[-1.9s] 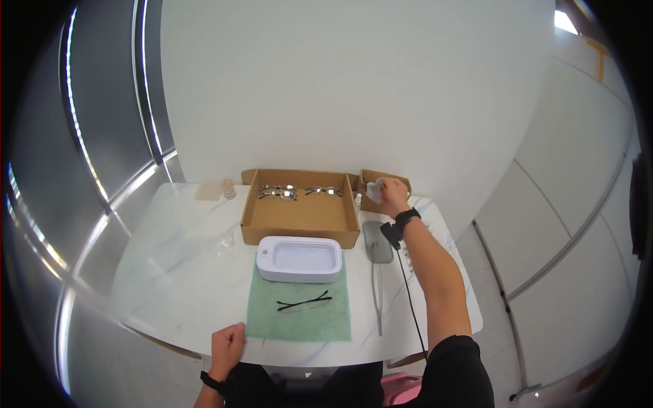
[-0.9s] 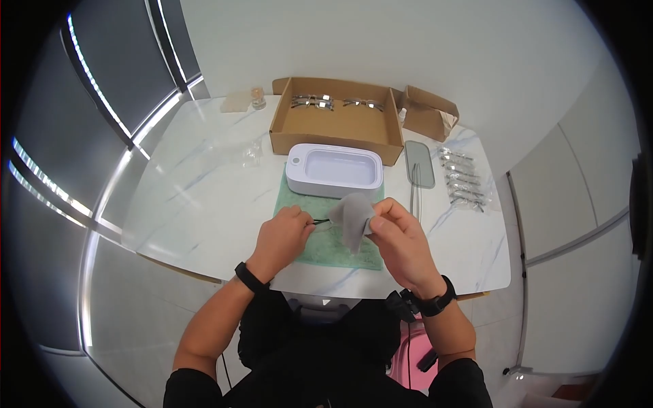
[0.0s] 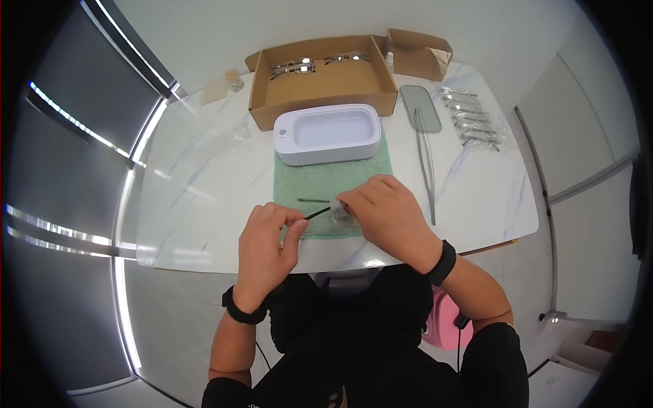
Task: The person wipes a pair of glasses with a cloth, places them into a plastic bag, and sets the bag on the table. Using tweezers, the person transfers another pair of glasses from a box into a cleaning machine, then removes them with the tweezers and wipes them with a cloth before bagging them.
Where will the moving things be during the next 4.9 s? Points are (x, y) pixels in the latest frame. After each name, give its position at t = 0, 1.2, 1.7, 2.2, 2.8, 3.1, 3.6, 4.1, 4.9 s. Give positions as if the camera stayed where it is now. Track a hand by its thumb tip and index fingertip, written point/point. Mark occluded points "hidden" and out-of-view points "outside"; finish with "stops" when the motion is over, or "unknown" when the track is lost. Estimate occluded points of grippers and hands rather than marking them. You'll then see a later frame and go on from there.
glasses with black temples: (333, 212) (335, 223) (326, 221) (304, 214) (330, 228) (328, 236) (320, 241) (323, 242) (329, 231)
gray cleaning cloth: (341, 214) (313, 220) (324, 225) (398, 185) (373, 197) (387, 178) (325, 234) (326, 242) (355, 214)
left hand: (302, 224)/(298, 222) (294, 215)/(293, 216) (298, 232)/(298, 233) (281, 236)/(279, 231) (284, 252)/(287, 255) (292, 258)/(291, 259) (286, 253)/(284, 252) (281, 250)/(282, 248) (289, 258)/(284, 255)
right hand: (358, 210)/(344, 202) (317, 238)/(308, 219) (343, 229)/(329, 222) (407, 182)/(400, 170) (367, 186)/(360, 177) (388, 167)/(379, 158) (353, 229)/(337, 216) (344, 252)/(335, 238) (386, 209)/(361, 202)

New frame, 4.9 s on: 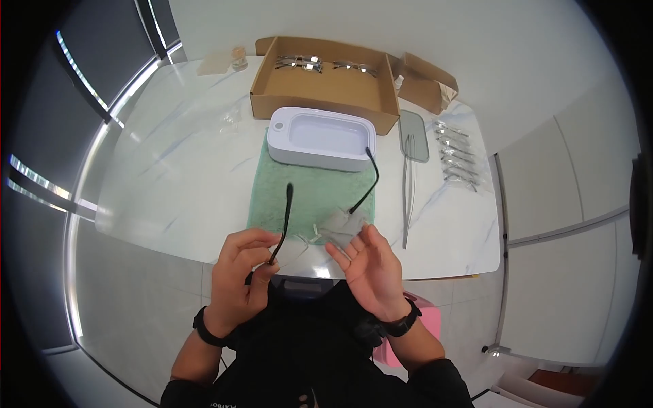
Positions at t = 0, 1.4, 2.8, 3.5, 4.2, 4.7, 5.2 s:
glasses with black temples: (312, 239) (283, 228) (296, 221) (310, 244) (328, 248) (338, 245) (340, 230)
gray cleaning cloth: (342, 226) (430, 107) (421, 82) stops
beige cleaning cloth: (448, 94) (448, 94) (446, 80) (296, 251) (299, 265) (305, 262) (314, 259)
left hand: (272, 260)/(267, 256) (246, 249)/(248, 250) (254, 238)/(257, 238) (272, 252)/(282, 248) (287, 265)/(295, 261) (294, 274)/(301, 277) (300, 283)/(306, 276)
right hand: (374, 228)/(349, 216) (445, 99)/(446, 99) (458, 79)/(459, 82) (304, 289)/(300, 273) (308, 277)/(301, 264) (326, 272)/(318, 264) (335, 269)/(326, 261)

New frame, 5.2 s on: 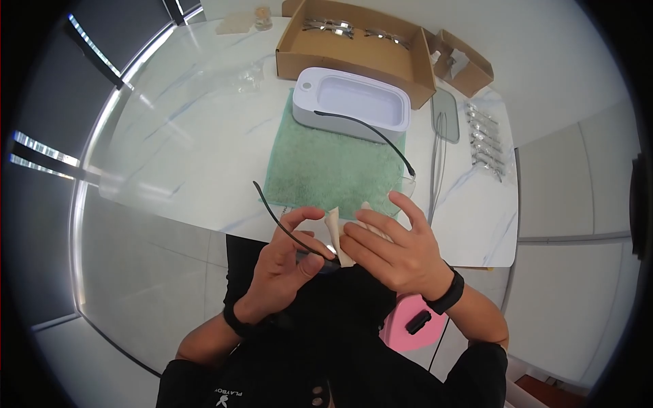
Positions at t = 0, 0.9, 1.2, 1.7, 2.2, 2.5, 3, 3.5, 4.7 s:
glasses with black temples: (372, 206) (367, 214) (364, 221) (329, 220) (342, 215) (343, 219) (348, 241) (355, 247) (326, 213)
beige cleaning cloth: (338, 235) (336, 241) (336, 238) (367, 262) (369, 227) (388, 211) (360, 218) (364, 214) (384, 214)
left hand: (323, 262)/(329, 254) (320, 260)/(326, 261) (307, 249)/(314, 253) (277, 236)/(289, 247) (289, 255)/(295, 265) (291, 261)/(296, 268) (315, 283)/(316, 282) (322, 294)/(326, 294) (278, 246)/(280, 248)
right hand: (361, 248)/(352, 239) (360, 250)/(348, 242) (366, 248)/(355, 242) (392, 262)/(385, 253) (399, 224)/(369, 210) (395, 231)/(380, 212) (370, 224)/(357, 210) (376, 209)/(361, 202) (411, 215)/(381, 194)

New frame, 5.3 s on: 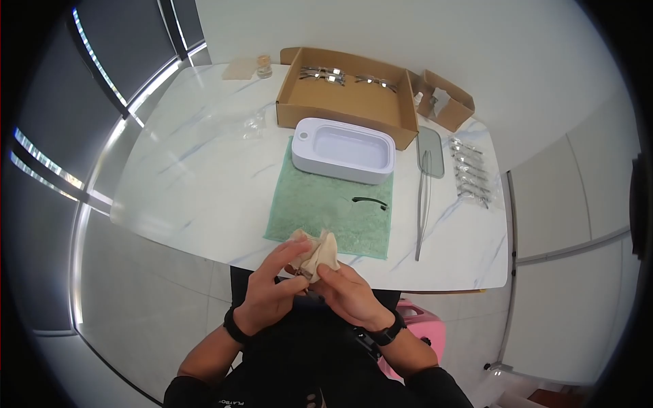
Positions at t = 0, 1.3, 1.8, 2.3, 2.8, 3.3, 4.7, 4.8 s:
glasses with black temples: (329, 238) (338, 241) (316, 226) (289, 222) (290, 234) (303, 238) (322, 271) (323, 271)
beige cleaning cloth: (315, 253) (329, 259) (321, 244) (304, 240) (435, 179) (478, 99) (460, 113) (460, 113)
left hand: (302, 282)/(304, 280) (271, 243)/(282, 252) (267, 238)/(277, 246) (235, 234)/(243, 244) (238, 241)/(244, 252) (249, 245)/(257, 258) (265, 239)/(285, 246) (269, 239)/(293, 241)
right hand: (322, 267)/(299, 253) (323, 264)/(308, 254) (353, 250)/(352, 225) (346, 248)/(351, 244) (460, 171)/(459, 170) (501, 84)/(500, 84) (367, 271)/(370, 252) (367, 270)/(369, 256)

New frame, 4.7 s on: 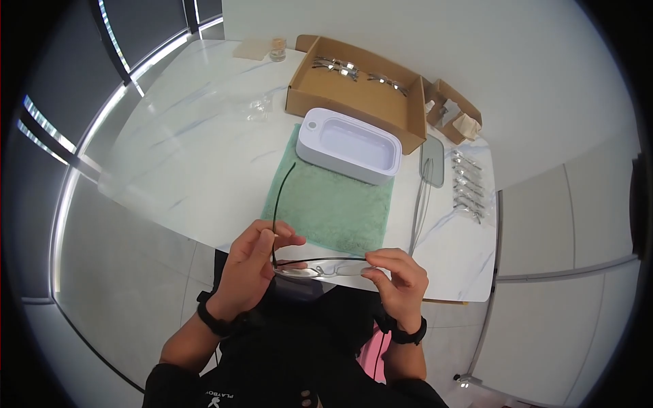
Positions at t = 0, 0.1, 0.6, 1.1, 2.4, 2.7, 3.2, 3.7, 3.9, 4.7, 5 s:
glasses with black temples: (320, 267) (320, 267) (332, 264) (325, 251) (353, 238) (362, 240) (356, 242) (348, 235) (345, 236) (336, 244) (322, 238)
clear plastic bag: hidden hidden hidden hidden (261, 106) (260, 110) (259, 110) (253, 181) (282, 215) (315, 243) (323, 240)
left hand: (265, 228)/(285, 238) (269, 229)/(293, 232) (298, 263)/(309, 277) (297, 241)/(311, 268) (245, 121)/(255, 90) (246, 127)/(256, 95) (245, 127)/(246, 120) (241, 181)/(247, 182) (265, 214)/(271, 216) (307, 247)/(319, 229) (324, 251)/(331, 231)
right hand: (364, 272)/(370, 253) (364, 271)/(369, 257) (362, 267)/(365, 244) (361, 253)/(357, 236) (390, 255)/(391, 239) (397, 258)/(398, 243) (394, 259)/(392, 244) (388, 256)/(389, 240) (385, 262)/(391, 244) (371, 260)/(376, 241) (346, 249)/(351, 227)

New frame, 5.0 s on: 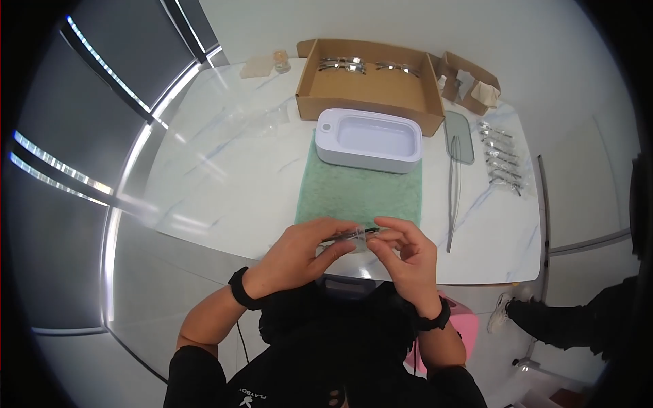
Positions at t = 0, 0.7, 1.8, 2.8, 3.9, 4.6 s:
glasses with black temples: (349, 237) (355, 240) (339, 245) (508, 195) (502, 186) (502, 186)
clear plastic bag: (349, 239) (351, 248) (338, 247) (506, 194) (502, 186) (502, 186)
left hand: (349, 249)/(355, 228) (333, 256)/(343, 236) (303, 248)/(314, 242) (295, 247)/(300, 238) stops
right hand: (372, 244)/(375, 221) (386, 226)/(388, 218) (368, 253)/(369, 233) (524, 196)/(523, 195) (465, 148)/(460, 144) (465, 191)/(455, 187)

